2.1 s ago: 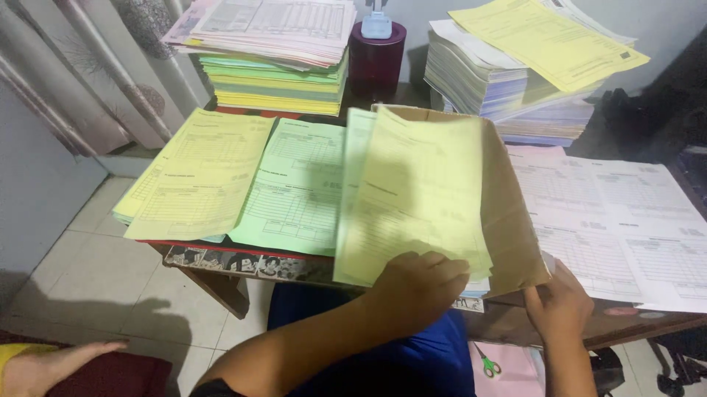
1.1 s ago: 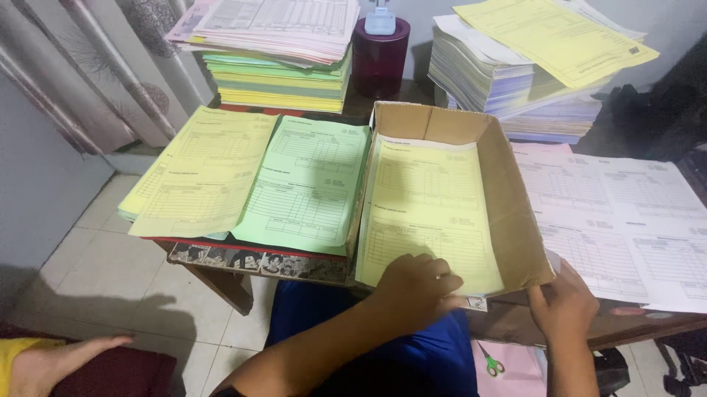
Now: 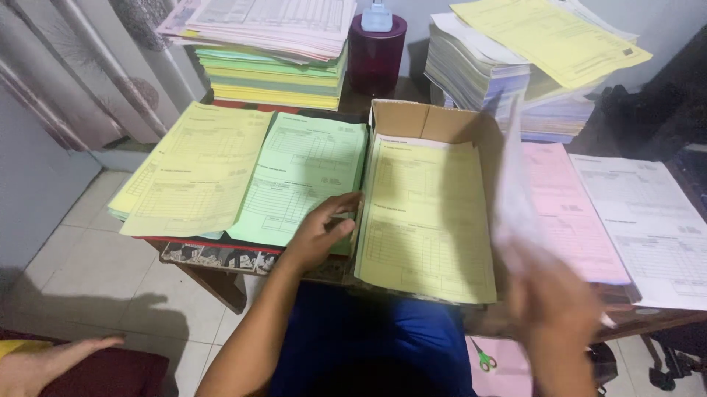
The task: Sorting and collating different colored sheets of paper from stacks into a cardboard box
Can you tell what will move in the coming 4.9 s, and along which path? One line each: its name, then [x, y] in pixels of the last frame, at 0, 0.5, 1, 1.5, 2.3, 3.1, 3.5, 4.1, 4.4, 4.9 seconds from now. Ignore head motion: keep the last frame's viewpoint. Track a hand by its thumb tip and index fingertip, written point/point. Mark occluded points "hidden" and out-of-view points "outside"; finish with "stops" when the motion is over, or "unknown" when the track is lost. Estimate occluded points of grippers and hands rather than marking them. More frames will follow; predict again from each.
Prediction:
white form sheet: [521, 204] [432, 213] [423, 205] stops
yellow form sheet: [201, 169] [201, 169] [201, 169] [201, 169] [201, 169] [201, 169] [201, 169] [205, 169] [204, 165] [251, 178]
left hand: [352, 222]/[357, 194] [356, 228]/[365, 195] [357, 239]/[364, 200] [367, 277]/[353, 215] [370, 286]/[365, 228] [371, 273]/[363, 222] [372, 288]/[359, 224] [221, 235]/[222, 216] [194, 214]/[192, 208] [274, 231]/[283, 222]
right hand: [523, 268]/[515, 239] [402, 272]/[388, 253] [411, 335]/[415, 309] [508, 295]/[521, 286] [487, 305]/[515, 263] [467, 297]/[500, 277] [471, 301]/[503, 284] [656, 307]/[653, 287] [666, 304]/[657, 292] [674, 299]/[663, 297]

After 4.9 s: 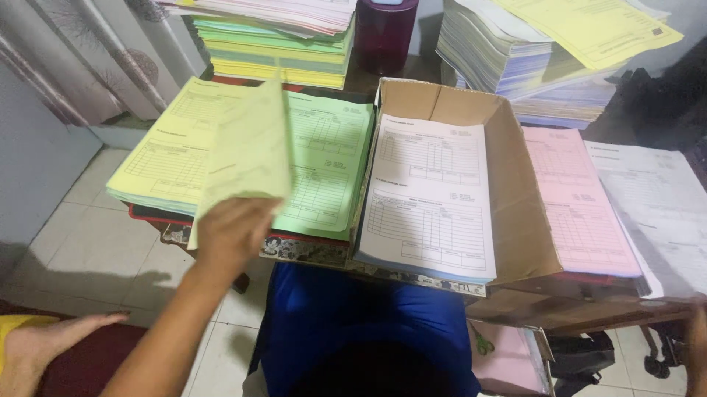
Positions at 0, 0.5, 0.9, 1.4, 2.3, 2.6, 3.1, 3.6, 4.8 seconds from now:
yellow form sheet: [247, 160] [287, 170] [287, 170] [286, 167] [285, 169] [288, 161] [416, 205] [498, 282] [431, 206]
green form sheet: [320, 163] [320, 163] [320, 163] [320, 163] [320, 163] [334, 151] [326, 234] [382, 224] [365, 258]
white form sheet: [652, 223] [623, 222] [581, 219] [576, 214] [581, 212] stops
left hand: [272, 215]/[281, 206] [310, 218]/[326, 205] [314, 235]/[329, 223] [318, 232]/[319, 234] [316, 220]/[316, 220] [306, 194]/[309, 187] [466, 316]/[460, 320] [524, 392]/[526, 380] [442, 283]/[487, 263]
right hand: [681, 292]/[669, 289] [594, 271]/[598, 276] [548, 291]/[549, 266] [521, 277]/[536, 287] [536, 273]/[540, 254] [544, 267]/[551, 242] [545, 268]/[547, 244] [541, 256]/[553, 237] [544, 267]/[545, 246]

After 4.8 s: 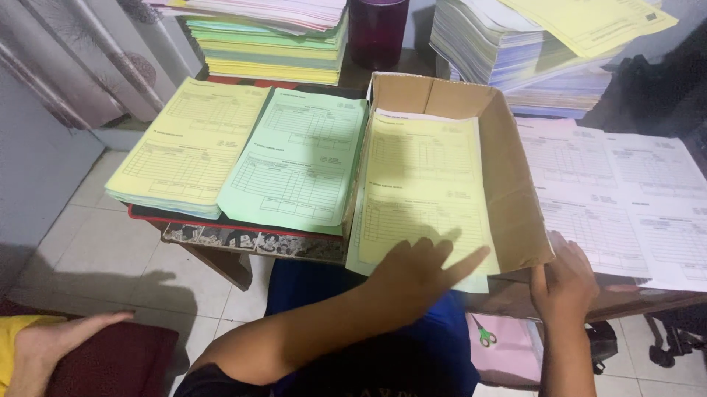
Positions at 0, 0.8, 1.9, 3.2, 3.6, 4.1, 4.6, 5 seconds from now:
white form sheet: [578, 198] [578, 198] [578, 198] [432, 194] [428, 208] [429, 190] [419, 185] [419, 185]
pink form sheet: [549, 124] [549, 124] [549, 124] [443, 188] [440, 122] hidden hidden hidden
left hand: [438, 273]/[482, 252] [432, 269]/[446, 229] [345, 288]/[301, 235] [366, 261]/[347, 211] [353, 240]/[339, 197] [362, 256]/[348, 202] [365, 261]/[356, 212] [368, 265]/[357, 210]
right hand: [541, 256]/[543, 235] [544, 254]/[540, 235] [540, 257]/[544, 235] [379, 260]/[389, 229] [389, 279]/[375, 243] [407, 269]/[401, 247] [521, 263]/[546, 225] [460, 280]/[501, 237]

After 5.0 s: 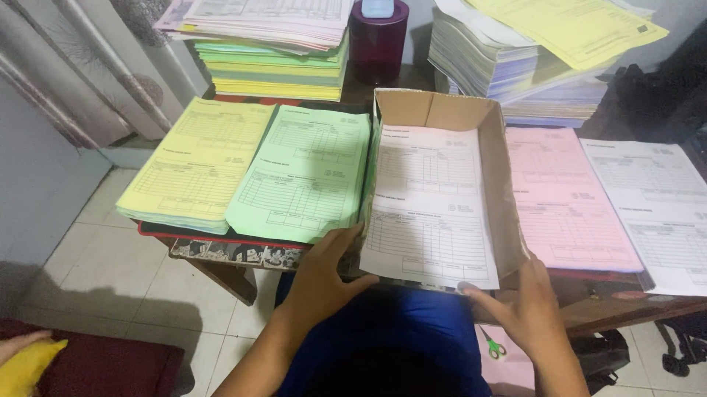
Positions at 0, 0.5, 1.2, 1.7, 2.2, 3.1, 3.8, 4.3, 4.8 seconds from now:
yellow form sheet: [198, 159] [198, 159] [196, 160] [195, 161] [194, 156] [280, 176] stops
white form sheet: [652, 214] [652, 214] [652, 210] [652, 214] [662, 210] [566, 195] stops
left hand: [375, 280]/[363, 225] [364, 269]/[352, 223] [210, 232]/[209, 217] [205, 229]/[207, 221] [174, 199]/[169, 195] [307, 227]/[340, 209] [331, 238]/[328, 232] [324, 233]/[324, 233] [313, 236]/[316, 234]
right hand: [466, 293]/[506, 249] [475, 286]/[507, 253] [663, 278]/[658, 276] [678, 287]/[669, 279] [689, 273]/[676, 270] [550, 277]/[554, 254] [531, 276]/[534, 279] [523, 278]/[536, 253] [529, 274]/[551, 293]

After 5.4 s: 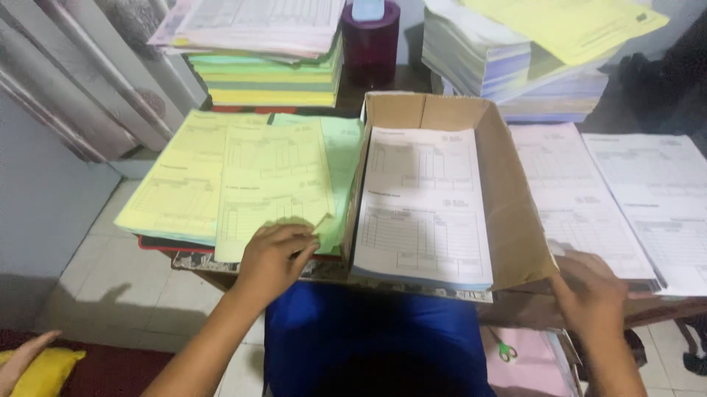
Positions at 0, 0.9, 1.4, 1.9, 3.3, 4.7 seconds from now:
yellow form sheet: [274, 190] [277, 183] [276, 185] [273, 184] [428, 196] [424, 205]
green form sheet: [344, 171] [344, 171] [344, 171] [344, 171] [346, 210] hidden
left hand: [317, 246]/[316, 241] [316, 248]/[315, 230] [316, 246]/[316, 229] [311, 245]/[315, 230] [459, 287]/[471, 278] [430, 286]/[443, 267]
right hand: [547, 268]/[551, 259] [545, 270]/[550, 244] [545, 266]/[550, 242] [552, 267]/[554, 244] [552, 264]/[555, 246] [549, 262]/[551, 242]

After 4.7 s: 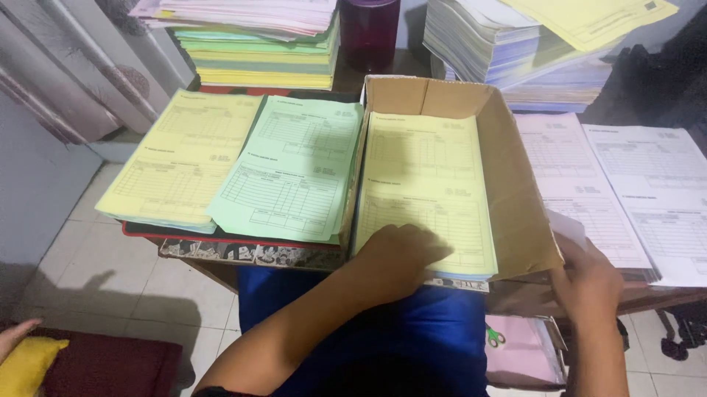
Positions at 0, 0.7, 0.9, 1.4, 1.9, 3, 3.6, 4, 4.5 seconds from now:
yellow form sheet: [425, 193] [390, 188] [390, 188] hidden hidden hidden hidden hidden hidden
white form sheet: [576, 187] [482, 188] [440, 177] [430, 199] [442, 201] [437, 209] [421, 202] stops
pink form sheet: hidden [522, 86] [507, 193] [492, 206] [386, 240] [373, 198] hidden hidden hidden
left hand: [430, 276]/[444, 257] [352, 222]/[354, 201] [359, 226]/[358, 198] [367, 245]/[356, 193] [386, 277]/[354, 200] [404, 265]/[409, 257] [348, 265]/[329, 237] [359, 267]/[344, 205] [360, 260]/[350, 205]
right hand: [547, 253]/[550, 233] [445, 266]/[439, 236] [419, 253]/[415, 236] [397, 269]/[402, 240] [439, 265]/[419, 251] [424, 268]/[410, 248] [563, 267]/[602, 243] [463, 278]/[508, 217] [466, 274]/[513, 212]

